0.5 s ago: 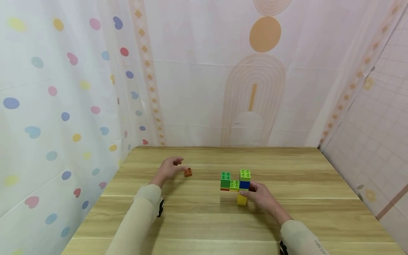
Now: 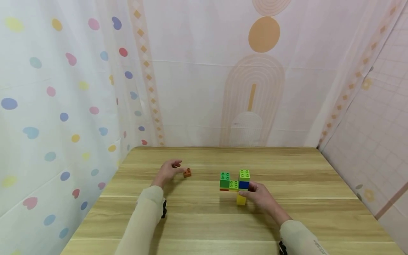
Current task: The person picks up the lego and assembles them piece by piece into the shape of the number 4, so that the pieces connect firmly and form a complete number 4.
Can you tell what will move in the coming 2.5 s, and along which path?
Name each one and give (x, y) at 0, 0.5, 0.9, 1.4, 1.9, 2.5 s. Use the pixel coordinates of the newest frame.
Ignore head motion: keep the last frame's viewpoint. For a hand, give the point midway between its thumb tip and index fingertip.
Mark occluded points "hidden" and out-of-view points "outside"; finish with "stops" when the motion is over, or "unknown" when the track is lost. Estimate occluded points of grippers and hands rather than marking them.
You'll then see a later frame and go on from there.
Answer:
brown square lego brick: (187, 172) (187, 172) (187, 172) (187, 172) (190, 164) (202, 162)
left hand: (175, 164) (177, 169) (178, 170) (178, 172) (182, 165) (193, 163)

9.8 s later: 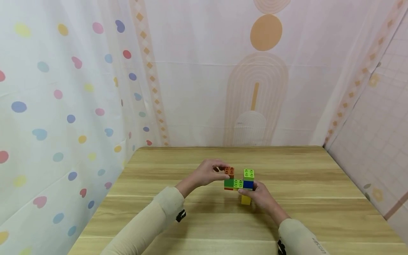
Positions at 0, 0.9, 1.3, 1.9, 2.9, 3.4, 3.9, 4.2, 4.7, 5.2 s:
left hand: (221, 172) (221, 173) (221, 173) (222, 174) (224, 175) (223, 176) (222, 178) (220, 179) stops

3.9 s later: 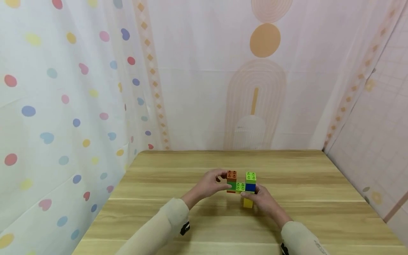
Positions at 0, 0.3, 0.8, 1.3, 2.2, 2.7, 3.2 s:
multicolored lego assembly with yellow stem: (243, 190) (243, 190) (243, 190) (242, 189) (235, 187) (235, 189) (232, 189)
lime green square lego brick: (251, 177) (251, 177) (251, 177) (251, 176) (241, 169) (240, 170) (238, 171)
brown square lego brick: (231, 176) (232, 176) (232, 175) (231, 175) (223, 170) (222, 170) (221, 172)
left hand: (223, 180) (221, 182) (221, 183) (220, 182) (211, 173) (212, 177) (209, 178)
right hand: (232, 188) (232, 188) (232, 188) (232, 189) (236, 179) (235, 180) (233, 183)

